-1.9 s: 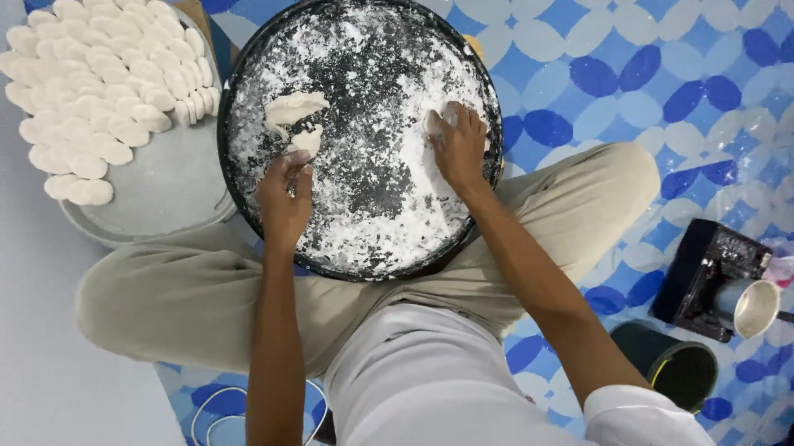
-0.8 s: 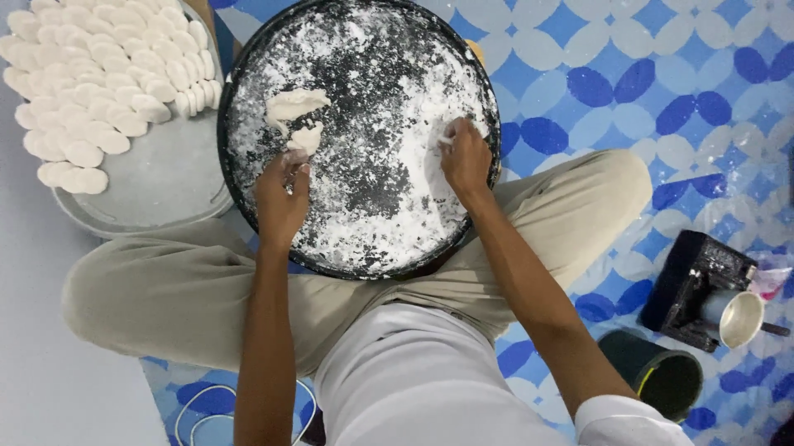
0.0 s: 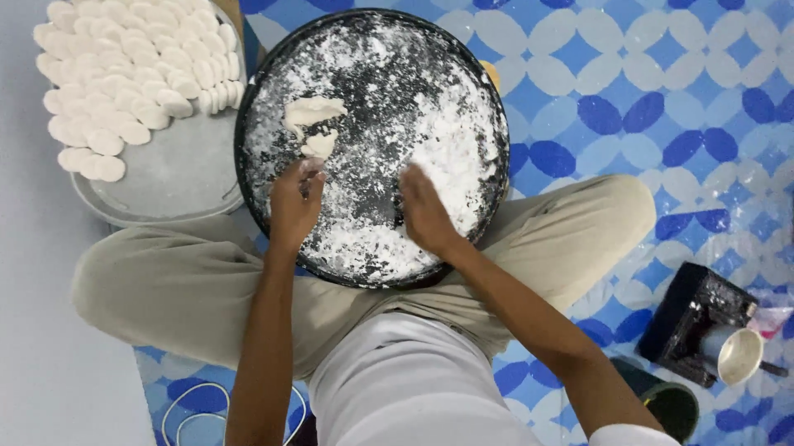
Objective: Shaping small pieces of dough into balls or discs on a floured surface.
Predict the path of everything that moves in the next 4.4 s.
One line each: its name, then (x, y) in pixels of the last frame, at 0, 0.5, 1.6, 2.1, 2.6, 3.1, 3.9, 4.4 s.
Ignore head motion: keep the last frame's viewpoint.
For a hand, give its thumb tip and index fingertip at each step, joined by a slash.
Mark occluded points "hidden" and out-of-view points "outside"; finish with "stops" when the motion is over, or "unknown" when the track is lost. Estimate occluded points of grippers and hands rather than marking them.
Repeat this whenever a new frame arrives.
small white dough disc: (458, 140) (460, 130) (401, 190) (402, 182) (398, 180) (396, 182) (411, 157) (383, 165)
left hand: (318, 174)/(319, 161) (316, 175)/(317, 161) (389, 199)/(387, 190) (396, 181)/(390, 170) (385, 179)/(387, 174) (382, 173)/(391, 175) (356, 189)/(354, 178) (374, 164)/(377, 165)
right hand: (408, 199)/(401, 171) (460, 146)/(456, 138) (409, 182)/(414, 180) (405, 187)/(411, 162) (409, 182)/(405, 175) (399, 184)/(401, 176) (413, 157)/(416, 144) (383, 177)/(384, 147)

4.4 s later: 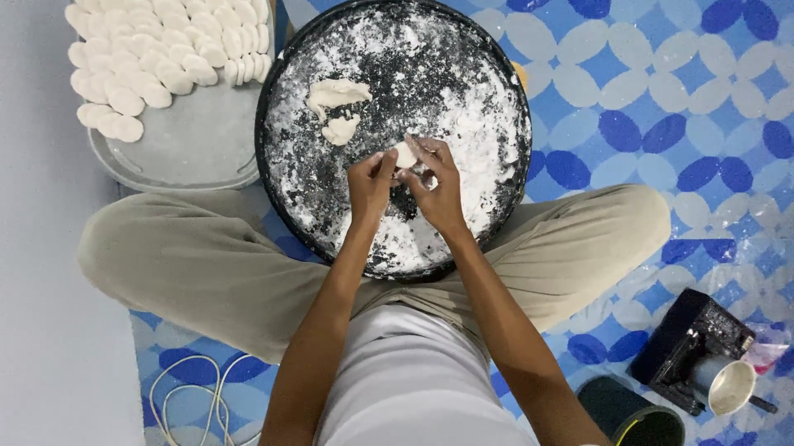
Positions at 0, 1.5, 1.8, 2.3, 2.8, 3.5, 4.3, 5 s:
small white dough disc: (403, 155) hidden hidden hidden hidden (413, 178) (424, 159) (418, 164)
left hand: (394, 152)/(397, 155) (353, 171)/(352, 164) (355, 169)/(357, 160) (359, 171)/(362, 164) (365, 178)/(366, 171) (401, 170)/(402, 165) (389, 164)/(398, 170) (406, 163)/(408, 159)
right hand: (402, 166)/(408, 136) (474, 161)/(476, 143) (469, 177)/(462, 161) (477, 188)/(483, 174) (434, 225)/(440, 211) (416, 184)/(423, 154) (428, 167)/(423, 157) (421, 170)/(414, 159)

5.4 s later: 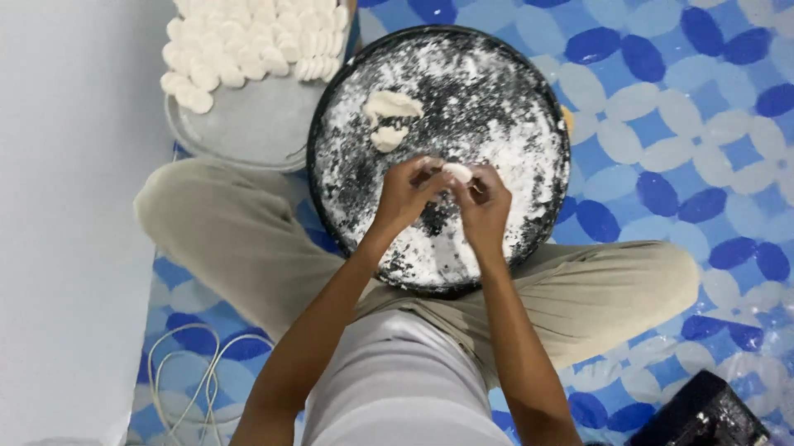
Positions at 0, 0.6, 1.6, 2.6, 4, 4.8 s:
small white dough disc: (457, 172) (437, 151) (373, 113) (194, 89) (203, 93) (203, 93)
small rough dough lump: (388, 138) (388, 138) (388, 138) (388, 138) (407, 130) (440, 174)
left hand: (447, 174)/(448, 163) (432, 154)/(433, 148) (365, 114)/(365, 113) (202, 93)/(202, 94) (410, 140)/(402, 117) (463, 174)/(451, 164)
right hand: (452, 178)/(461, 176) (436, 168)/(447, 149) (441, 170)/(436, 178) (446, 190)/(442, 189) (447, 183)/(449, 176) (456, 175)/(442, 207)

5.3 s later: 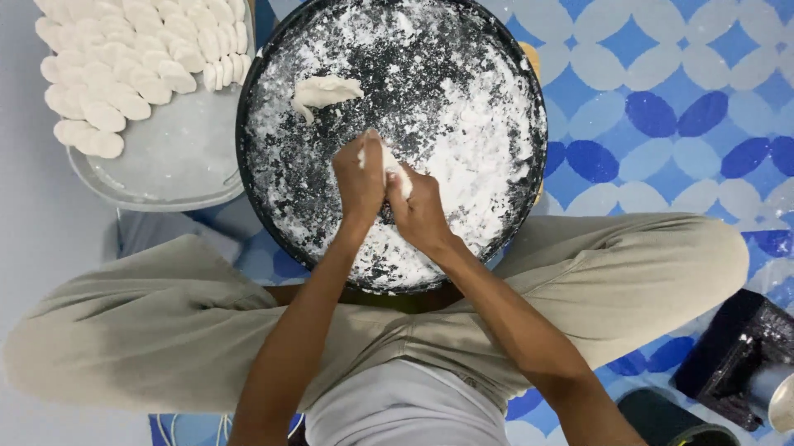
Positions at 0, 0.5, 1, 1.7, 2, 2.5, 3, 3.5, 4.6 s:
small rough dough lump: (378, 157) (345, 155) (359, 157) (335, 153) (337, 154) (337, 153) (336, 153) (334, 126) (352, 113)
small soft dough piece: hidden (415, 176) (428, 173) (458, 168) (468, 172) (477, 164) (469, 164) (468, 157) (426, 185)
left hand: (373, 135)/(385, 149) (320, 123)/(346, 151) (353, 142)/(363, 146) (322, 133)/(332, 138) (319, 133)/(337, 144) (318, 134)/(335, 141) (317, 134)/(335, 142) (350, 132)/(327, 115) (396, 198)/(393, 167)
right hand: (393, 176)/(382, 194) (404, 175)/(397, 159) (431, 165)/(424, 139) (471, 153)/(451, 141) (495, 152)/(463, 146) (471, 165)/(464, 158) (502, 153)/(460, 143) (474, 158)/(484, 118) (435, 166)/(418, 169)

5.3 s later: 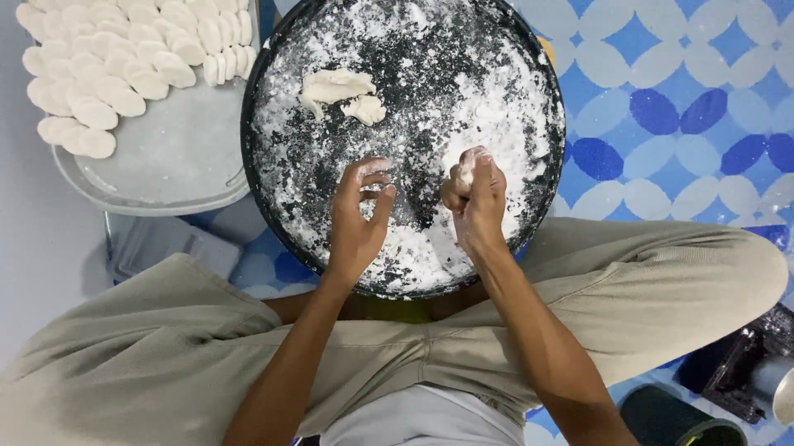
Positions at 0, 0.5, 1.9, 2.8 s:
small soft dough piece: (466, 171) (460, 179) (420, 181) (343, 193)
left hand: (388, 188)/(383, 161) (393, 188)/(395, 166) (425, 191)/(423, 148) (305, 161)/(347, 194)
right hand: (481, 159)/(458, 161) (471, 170)/(451, 160) (500, 181)/(415, 153) (523, 171)/(417, 145)

